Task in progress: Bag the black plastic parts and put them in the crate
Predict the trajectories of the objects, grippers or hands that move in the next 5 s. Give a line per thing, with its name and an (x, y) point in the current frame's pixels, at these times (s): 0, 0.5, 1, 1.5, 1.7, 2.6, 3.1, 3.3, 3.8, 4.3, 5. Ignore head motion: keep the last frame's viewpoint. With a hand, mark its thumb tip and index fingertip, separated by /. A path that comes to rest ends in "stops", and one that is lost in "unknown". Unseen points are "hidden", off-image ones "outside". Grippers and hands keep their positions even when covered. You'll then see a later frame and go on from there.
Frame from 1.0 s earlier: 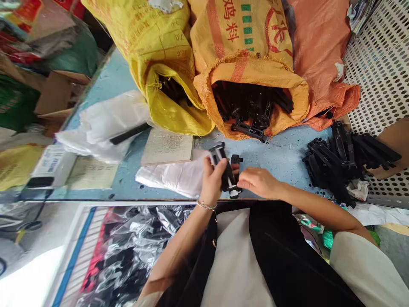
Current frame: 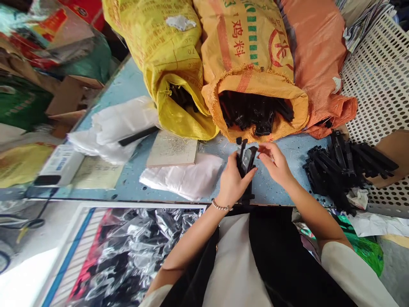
black plastic part: (246, 159) (247, 169) (247, 171) (247, 172) (241, 170) (250, 175) (250, 175) (250, 176) (251, 174) (249, 166) (238, 170)
left hand: (255, 168)/(239, 152) (253, 181)/(245, 155) (250, 186)/(244, 157) (251, 187)/(244, 159) (249, 182)/(242, 160) (253, 191)/(249, 167) (253, 191)/(249, 167) (253, 191)/(249, 167) (256, 191)/(249, 168) (255, 177)/(245, 160) (244, 161)/(243, 166)
right hand: (259, 157)/(256, 148) (260, 163)/(259, 158) (259, 165)/(259, 165) (262, 168)/(260, 172) (262, 180)/(262, 184) (261, 168)/(264, 169) (261, 168)/(264, 170) (260, 168)/(263, 170) (254, 172)/(253, 158) (258, 158)/(253, 158) (246, 183)/(248, 183)

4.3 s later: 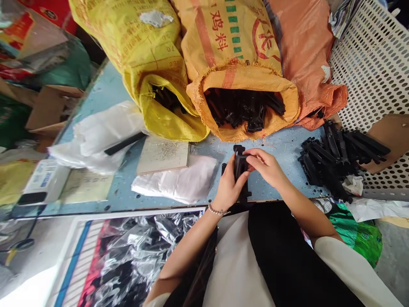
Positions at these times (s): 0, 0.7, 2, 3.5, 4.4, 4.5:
black plastic part: (240, 165) (229, 170) (222, 172) hidden (244, 170) (244, 170)
left hand: (249, 175)/(238, 158) (236, 159)/(236, 164) (227, 165)/(229, 166) (240, 165)/(251, 153) (243, 161)/(244, 168) (243, 169)/(240, 168)
right hand: (249, 155)/(246, 156) (239, 181)/(243, 181) (231, 195)/(239, 200) (251, 172)/(248, 184) (237, 200)/(248, 199) (238, 194)/(248, 203)

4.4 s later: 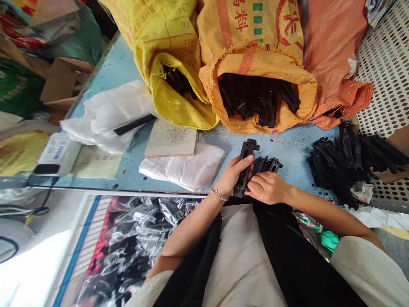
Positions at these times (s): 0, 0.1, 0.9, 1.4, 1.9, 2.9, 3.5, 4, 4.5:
black plastic part: (245, 166) (244, 166) (238, 167) (237, 170) hidden hidden (242, 159) stops
black plastic part: hidden hidden hidden (264, 112) (269, 145) (240, 171) (228, 170) (241, 188) (239, 169)
left hand: (254, 156)/(253, 163) (254, 165)/(249, 162) (243, 157)/(245, 156) (234, 162)/(232, 155) (249, 160)/(253, 148) (243, 165)/(243, 166) (227, 160)/(229, 161) (223, 175)/(231, 177) (202, 167)/(201, 169)
right hand: (243, 195)/(253, 195) (245, 189)/(253, 198) (241, 197)/(250, 197) (264, 115)/(275, 109) (273, 145)/(269, 157) (248, 191)/(249, 201) (279, 157)/(276, 148) (256, 195)/(252, 184) (246, 181)/(240, 186)

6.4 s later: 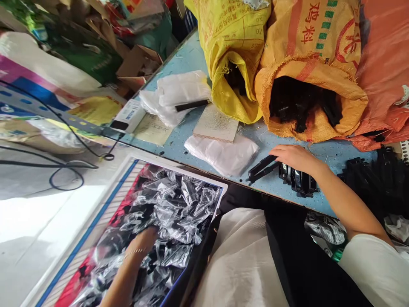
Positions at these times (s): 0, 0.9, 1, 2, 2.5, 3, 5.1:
black plastic part: (297, 181) (297, 181) (297, 181) (297, 181) (297, 181) (297, 181) (289, 181)
black plastic part: (285, 172) (285, 172) (285, 172) (283, 166) (274, 170) (276, 157) hidden
black plastic part: (263, 168) (255, 170) (254, 169) hidden hidden hidden hidden
left hand: (174, 205)/(172, 203) (231, 153)/(239, 150) (236, 161)/(247, 153) unknown
right hand: (276, 158)/(267, 156) (262, 182)/(260, 182) (259, 179)/(255, 181) (285, 150)/(275, 151) (286, 174)/(282, 168) (287, 170)/(283, 167) (298, 168)/(287, 166)

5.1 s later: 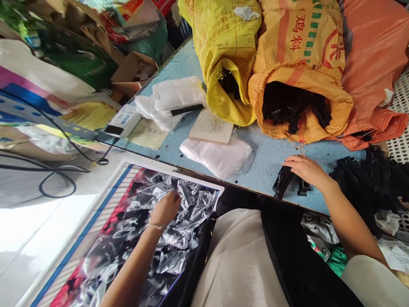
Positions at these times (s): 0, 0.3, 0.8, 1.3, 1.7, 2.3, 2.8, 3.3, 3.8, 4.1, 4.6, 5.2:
black plastic part: (283, 181) (277, 167) (261, 174) (255, 166) (232, 171) hidden hidden hidden hidden hidden hidden hidden
black plastic part: (304, 185) (304, 185) (304, 185) (304, 185) (304, 185) (305, 178) (292, 163) (272, 165) (250, 166) (252, 165) (250, 163) (248, 162)
small clear plastic bag: hidden (237, 154) (235, 162) (248, 157) (228, 165) hidden hidden hidden hidden hidden hidden hidden
small clear plastic bag: hidden hidden hidden hidden hidden hidden hidden (232, 157) (231, 156) (231, 158) (240, 155) (247, 151)
right hand: (291, 168)/(281, 166) (287, 173)/(283, 171) (265, 187)/(262, 189) (255, 175)/(253, 180) (241, 186)/(238, 190) (307, 166)/(292, 162) (302, 174)/(303, 168) (277, 180)/(276, 182) (253, 185)/(259, 184) (254, 184)/(260, 184) (253, 172)/(254, 178) (251, 171)/(255, 177)

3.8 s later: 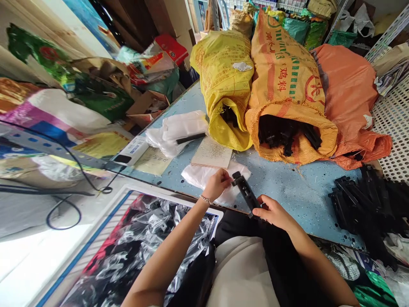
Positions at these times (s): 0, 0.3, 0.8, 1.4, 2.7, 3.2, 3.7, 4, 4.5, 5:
black plastic part: (247, 193) (249, 192) (245, 191) (246, 188) (85, 247) hidden hidden hidden hidden hidden
black plastic part: hidden hidden hidden hidden hidden hidden (294, 145) (281, 174) (291, 198) (285, 197)
small clear plastic bag: (230, 181) (230, 182) (238, 180) (245, 176) (83, 245) hidden hidden hidden hidden hidden
left hand: (231, 180)/(228, 180) (226, 182)/(232, 180) (236, 200)/(250, 187) (246, 217)/(250, 195) (121, 239)/(121, 239) unknown
right hand: (252, 211)/(258, 209) (253, 209)/(259, 208) (251, 197)/(253, 202) (249, 196)/(254, 201) (246, 202)/(246, 202) (259, 199)/(257, 202) (291, 151)/(294, 150) (282, 199)/(284, 188) (302, 189)/(300, 198) (296, 189)/(300, 194)

